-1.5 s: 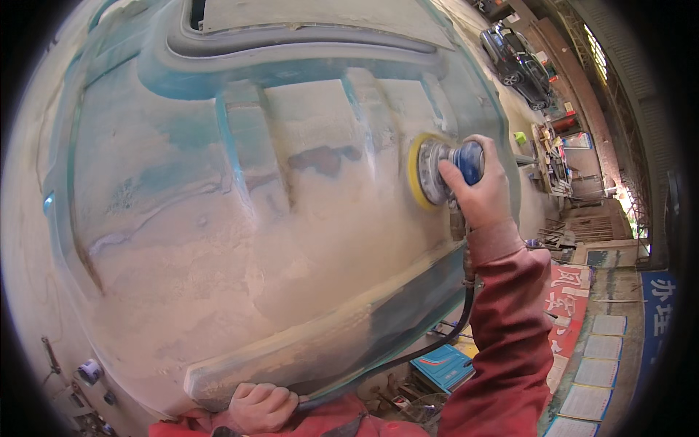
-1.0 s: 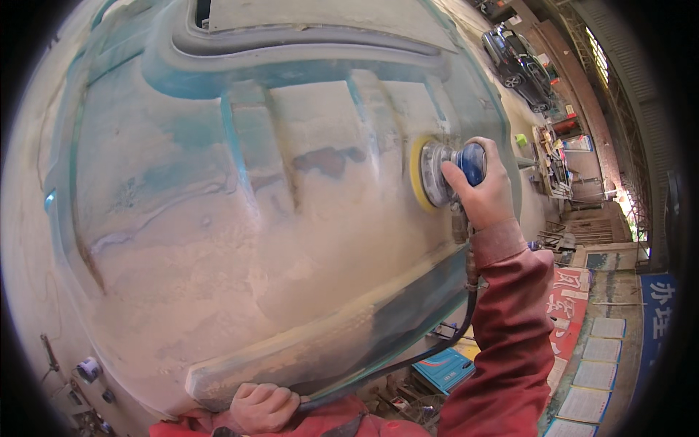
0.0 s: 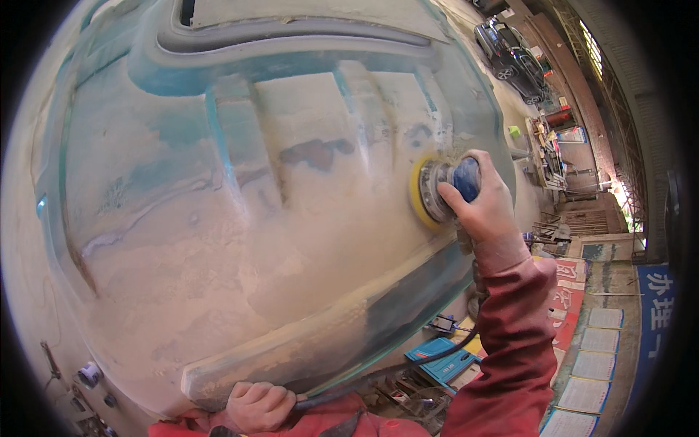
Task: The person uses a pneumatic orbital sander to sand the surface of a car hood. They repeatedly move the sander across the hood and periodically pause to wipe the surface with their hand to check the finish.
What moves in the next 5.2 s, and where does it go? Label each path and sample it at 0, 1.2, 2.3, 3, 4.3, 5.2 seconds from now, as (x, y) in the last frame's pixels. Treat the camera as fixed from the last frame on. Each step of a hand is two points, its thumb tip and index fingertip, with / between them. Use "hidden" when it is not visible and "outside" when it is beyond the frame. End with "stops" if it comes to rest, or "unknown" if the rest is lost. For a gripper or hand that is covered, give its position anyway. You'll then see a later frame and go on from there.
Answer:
blue pneumatic orbital sander with yellow pad: (443, 187) (454, 188) (439, 203) (415, 219) (354, 241) (357, 191)
black air hose: (395, 368) (388, 365) (386, 365) (384, 365) (386, 370) (366, 376)
left hand: (294, 399)/(288, 397) (293, 401)/(289, 398) (290, 402)/(285, 399) (294, 402)/(294, 399) (297, 406)/(301, 399) (296, 388)/(293, 382)
right hand: (444, 186)/(468, 156) (445, 190)/(474, 157) (434, 212)/(459, 174) (408, 230)/(432, 177) (352, 255)/(361, 194) (349, 194)/(373, 135)

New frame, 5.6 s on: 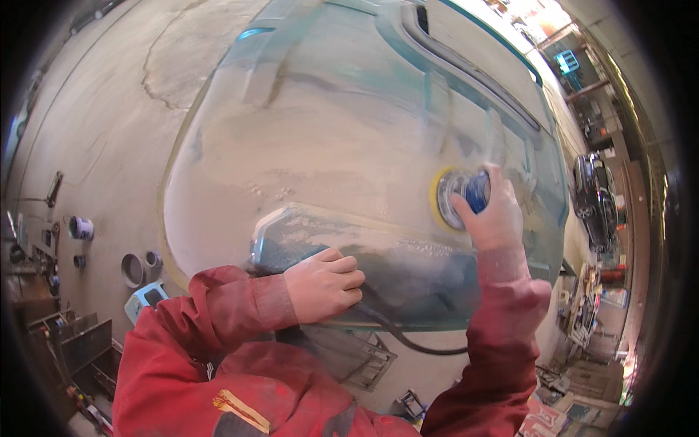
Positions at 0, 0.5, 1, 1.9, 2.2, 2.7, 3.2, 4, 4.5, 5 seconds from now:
blue pneumatic orbital sander with yellow pad: (461, 196) (420, 184) (393, 143) (349, 119) (334, 111) (353, 124) (479, 113) (497, 286) (400, 303) (281, 290)
black air hose: (402, 338) (389, 337) (344, 326) (310, 310) (311, 309) (336, 321) (342, 369) (328, 406) (264, 366) (224, 355)
left hand: (339, 305)/(346, 297) (346, 308)/(343, 301) (286, 288)/(282, 284) (297, 302)/(296, 293) (298, 301)/(295, 294) (319, 296)/(319, 290) (299, 356)/(296, 353) (264, 377)/(263, 369) (243, 384)/(250, 361) (220, 368)/(242, 351)
right hand: (456, 189)/(481, 159) (416, 188)/(443, 149) (391, 148)/(421, 116) (346, 126)/(363, 77) (333, 122)/(349, 75) (349, 129)/(370, 81) (478, 97)/(507, 73) (501, 294)/(543, 255) (398, 313)/(454, 266) (250, 291)/(333, 283)

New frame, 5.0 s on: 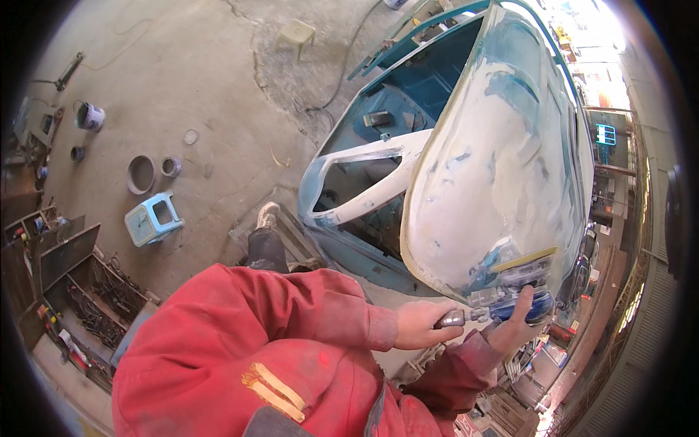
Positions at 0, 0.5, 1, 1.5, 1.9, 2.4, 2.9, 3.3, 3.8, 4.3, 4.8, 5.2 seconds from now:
blue pneumatic orbital sander with yellow pad: (526, 286) (515, 263) (475, 233) (454, 222) (456, 214) (463, 195) (471, 167) (475, 169) (459, 205) (468, 177) (461, 217) (456, 226)
black air hose: (441, 322) (449, 330) (447, 343) (443, 345) (450, 341) (462, 328) (485, 298) (485, 294) (441, 333) (455, 297) (435, 337) (426, 345)
left hand: (460, 333)/(453, 318) (472, 340)/(455, 341) (465, 354)/(459, 359) (457, 357)/(449, 363) (464, 354)/(459, 359) (477, 341)/(476, 347) (504, 312)/(494, 326) (503, 310)/(495, 317) (456, 348)/(450, 358) (468, 317)/(461, 326) (442, 356)/(435, 360) (434, 362)/(428, 363)
right hand: (530, 287)/(545, 287) (549, 303)/(544, 262) (489, 245)/(508, 224) (463, 232)/(482, 212) (461, 218)/(482, 205) (467, 192)/(483, 185) (483, 150)/(495, 143) (485, 152)/(497, 147) (462, 203)/(483, 193) (474, 168)/(489, 160) (462, 229)/(485, 213) (454, 233)/(484, 224)

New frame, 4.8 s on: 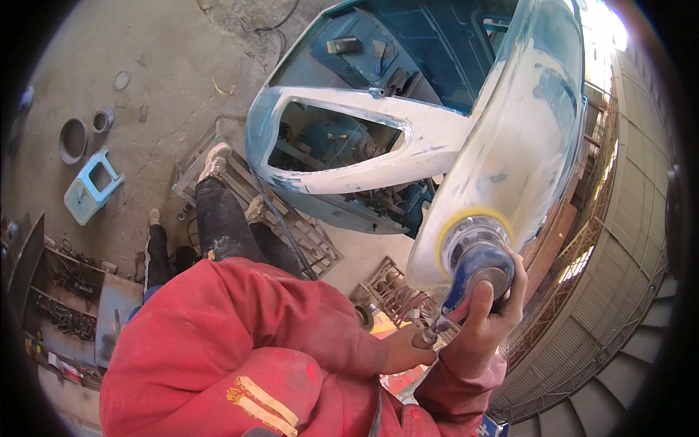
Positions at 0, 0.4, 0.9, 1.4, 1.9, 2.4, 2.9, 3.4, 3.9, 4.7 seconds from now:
blue pneumatic orbital sander with yellow pad: (478, 257) (471, 266) (505, 214) (526, 177) (523, 181) (533, 161) (520, 188) (509, 205) (529, 166) (506, 209)
black air hose: (422, 341) (413, 346) (458, 323) (496, 286) (492, 288) (503, 261) (479, 294) (456, 314) (484, 269) (441, 325)
left hand: (429, 360)/(422, 363) (421, 364)/(415, 364) (474, 343)/(463, 351) (511, 304)/(495, 319) (515, 301)/(504, 317) (517, 284)/(513, 294) (499, 315)/(482, 328) (475, 336)/(459, 344) (500, 294)/(490, 300) (459, 351)/(445, 355)
right hand: (481, 282)/(502, 252) (476, 292)/(496, 261) (526, 217)/(532, 199) (548, 165)/(546, 154) (543, 161)/(543, 155) (548, 138)/(548, 138) (536, 166)/(540, 163) (524, 197)/(535, 188) (544, 148)/(548, 146) (517, 213)/(530, 197)

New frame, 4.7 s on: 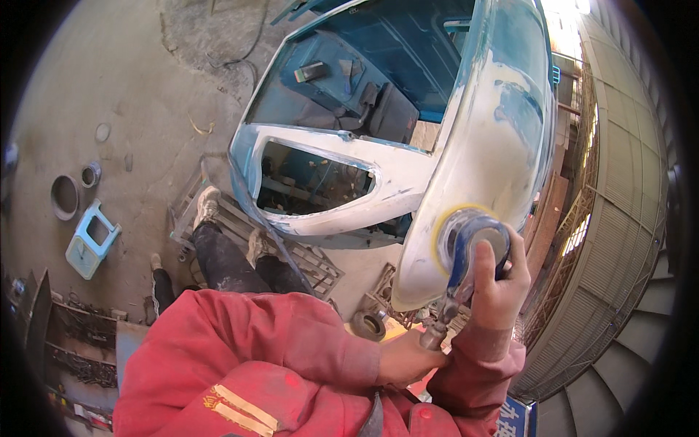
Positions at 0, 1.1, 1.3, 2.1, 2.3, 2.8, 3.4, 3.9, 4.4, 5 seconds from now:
blue pneumatic orbital sander with yellow pad: (472, 240) (496, 183) (504, 161) (504, 155) (503, 158) (502, 163) (503, 156) (469, 244) (444, 308) (483, 315)
black air hose: (429, 341) (466, 279) (478, 258) (478, 250) (478, 252) (472, 262) (471, 250) (420, 334) (389, 359) (404, 355)
left hand: (448, 361)/(436, 365) (481, 299)/(473, 307) (492, 278)/(486, 285) (494, 266)/(494, 273) (492, 277)/(491, 281) (486, 278)/(477, 286) (483, 272)/(481, 282) (435, 355)/(427, 354) (404, 371)/(394, 373) (403, 370)/(407, 350)
right hand: (481, 244)/(495, 223) (509, 165)/(515, 156) (513, 141)/(519, 134) (506, 132)/(519, 126) (507, 136)/(518, 132) (503, 148)/(516, 142) (505, 134)/(517, 129) (473, 245)/(491, 226) (443, 323)/(466, 299) (463, 334)/(496, 332)

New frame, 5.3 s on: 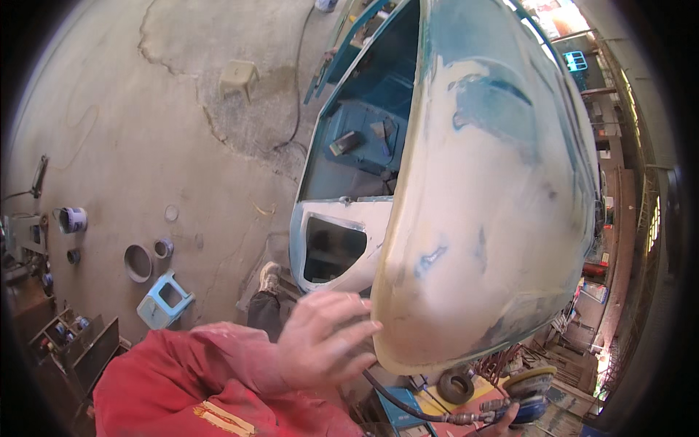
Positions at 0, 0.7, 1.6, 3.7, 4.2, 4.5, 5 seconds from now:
blue pneumatic orbital sander with yellow pad: (528, 397) hidden (432, 382) (454, 377) (447, 390) (448, 388) (463, 356)
black air hose: (400, 404) hidden (363, 402) (381, 385) (370, 388) (373, 387) (390, 368)
left hand: (366, 353)/(375, 323) (440, 204)/(427, 144) (383, 344)/(395, 296) (450, 342)/(483, 299) (466, 322)/(502, 281) (446, 345)/(487, 303) (426, 356)/(451, 316)
right hand: (508, 401)/(526, 403) (443, 395)/(460, 398) (427, 383)/(443, 386) (449, 379)/(454, 380) (438, 391)/(447, 395) (443, 388)/(447, 392) (460, 358)/(462, 358)

